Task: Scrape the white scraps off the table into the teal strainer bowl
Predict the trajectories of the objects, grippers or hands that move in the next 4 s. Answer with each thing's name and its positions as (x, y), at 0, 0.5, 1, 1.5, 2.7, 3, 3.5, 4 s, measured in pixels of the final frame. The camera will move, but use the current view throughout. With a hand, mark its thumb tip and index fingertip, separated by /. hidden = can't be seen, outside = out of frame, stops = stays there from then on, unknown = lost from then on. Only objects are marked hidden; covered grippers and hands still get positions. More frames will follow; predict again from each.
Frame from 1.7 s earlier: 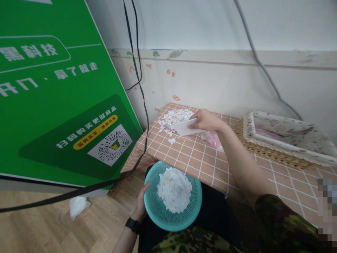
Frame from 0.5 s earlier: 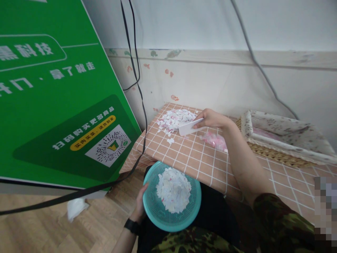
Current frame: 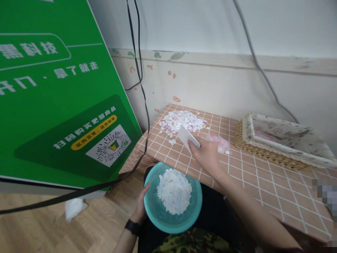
white scraper card: (188, 139) (206, 144) (250, 156) (249, 156) (179, 130) (181, 132) (184, 133) (182, 135)
right hand: (191, 140)/(189, 142) (208, 144)/(206, 144) (255, 160)/(254, 156) (251, 162)/(250, 157) (182, 131)/(181, 131) (184, 133)/(184, 134) (187, 135)/(185, 134) (186, 137)/(183, 135)

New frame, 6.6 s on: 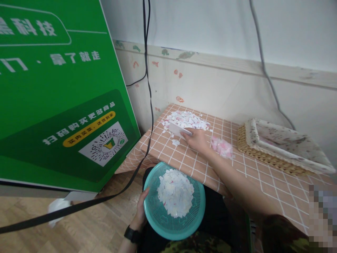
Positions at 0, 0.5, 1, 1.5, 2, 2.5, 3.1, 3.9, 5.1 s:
teal strainer bowl: (175, 201) (175, 201) (175, 201) (167, 201) (164, 198) (164, 198) (163, 195) (173, 206) (175, 207)
white scraper card: (179, 131) (173, 129) (173, 132) (183, 139) (193, 154) (191, 166) (173, 152) (199, 125) (197, 128)
white paper scraps: (186, 121) (186, 121) (185, 122) (188, 123) (188, 125) (188, 125) (188, 125) (188, 125) (194, 122)
left hand: (149, 189)/(155, 186) (150, 188)/(156, 186) (151, 188)/(156, 187) (142, 190)/(146, 188) (139, 186)/(145, 183) (139, 185)/(144, 181) (137, 183)/(142, 180) (148, 189)/(152, 189) (151, 190)/(153, 191)
right hand: (183, 133)/(181, 133) (178, 130)/(175, 130) (177, 134)/(174, 132) (189, 141)/(185, 141) (199, 159)/(192, 154) (198, 171)/(189, 166) (180, 155)/(173, 151) (204, 126)/(202, 122) (203, 126)/(200, 125)

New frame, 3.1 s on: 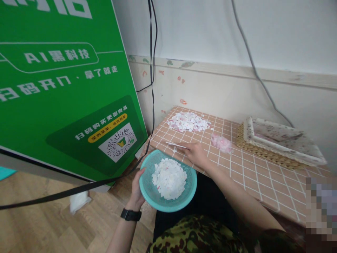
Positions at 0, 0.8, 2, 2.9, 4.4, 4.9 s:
teal strainer bowl: (168, 181) (176, 190) (179, 195) (177, 193) (174, 195) (174, 189)
white scraper card: (176, 145) (199, 123) (197, 125) (195, 127) (192, 132) (193, 145)
left hand: (147, 170)/(151, 169) (155, 176)/(159, 176) (158, 179)/(160, 180) (157, 179)/(159, 180) (152, 181)/(153, 181) (153, 177)/(156, 176)
right hand: (182, 148)/(176, 144) (203, 123)/(202, 120) (202, 124)/(200, 123) (200, 127)/(197, 125) (196, 133)/(193, 131) (199, 145)/(195, 142)

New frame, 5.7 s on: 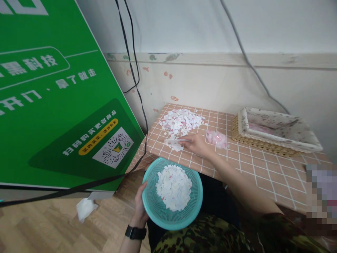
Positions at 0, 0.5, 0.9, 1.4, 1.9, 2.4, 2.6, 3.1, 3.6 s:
teal strainer bowl: (172, 193) (172, 192) (173, 191) (171, 191) (171, 189) (169, 184) stops
white scraper card: (177, 141) (192, 141) (193, 139) (197, 148) (195, 148) (186, 147) (183, 146) (176, 153) (177, 152)
left hand: (149, 184)/(152, 182) (150, 181)/(154, 179) (150, 179)/(154, 177) (148, 177)/(152, 177) (148, 175)/(150, 175) (147, 167)/(151, 166) stops
right hand: (182, 142)/(177, 140) (194, 141)/(193, 141) (196, 140)/(195, 140) (204, 147)/(201, 146) (199, 148)/(196, 147) (190, 146)/(189, 146) (188, 146)/(186, 146) (181, 152)/(178, 152) (184, 154)/(179, 152)

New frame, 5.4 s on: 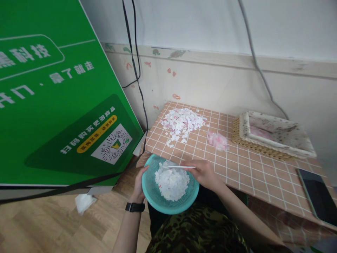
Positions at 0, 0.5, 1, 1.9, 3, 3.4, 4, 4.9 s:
white scraper card: (179, 167) hidden hidden (197, 136) (195, 131) stops
left hand: (149, 168)/(153, 167) (150, 170)/(152, 168) (149, 172)/(151, 170) (153, 177)/(157, 176) stops

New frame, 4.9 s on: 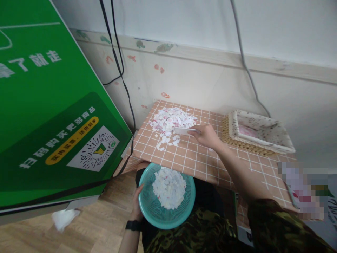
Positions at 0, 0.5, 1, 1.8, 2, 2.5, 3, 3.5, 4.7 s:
white scraper card: (186, 131) (188, 143) (185, 142) (188, 140) (190, 143) (185, 145) (187, 144) (189, 146) (187, 151)
right hand: (192, 132)/(189, 132) (194, 142)/(193, 143) (190, 143)/(189, 144) (195, 138)/(192, 140) (197, 142)/(195, 143) (191, 144)/(191, 146) (193, 142)/(194, 145) (194, 145)/(193, 146) (191, 156)/(187, 152)

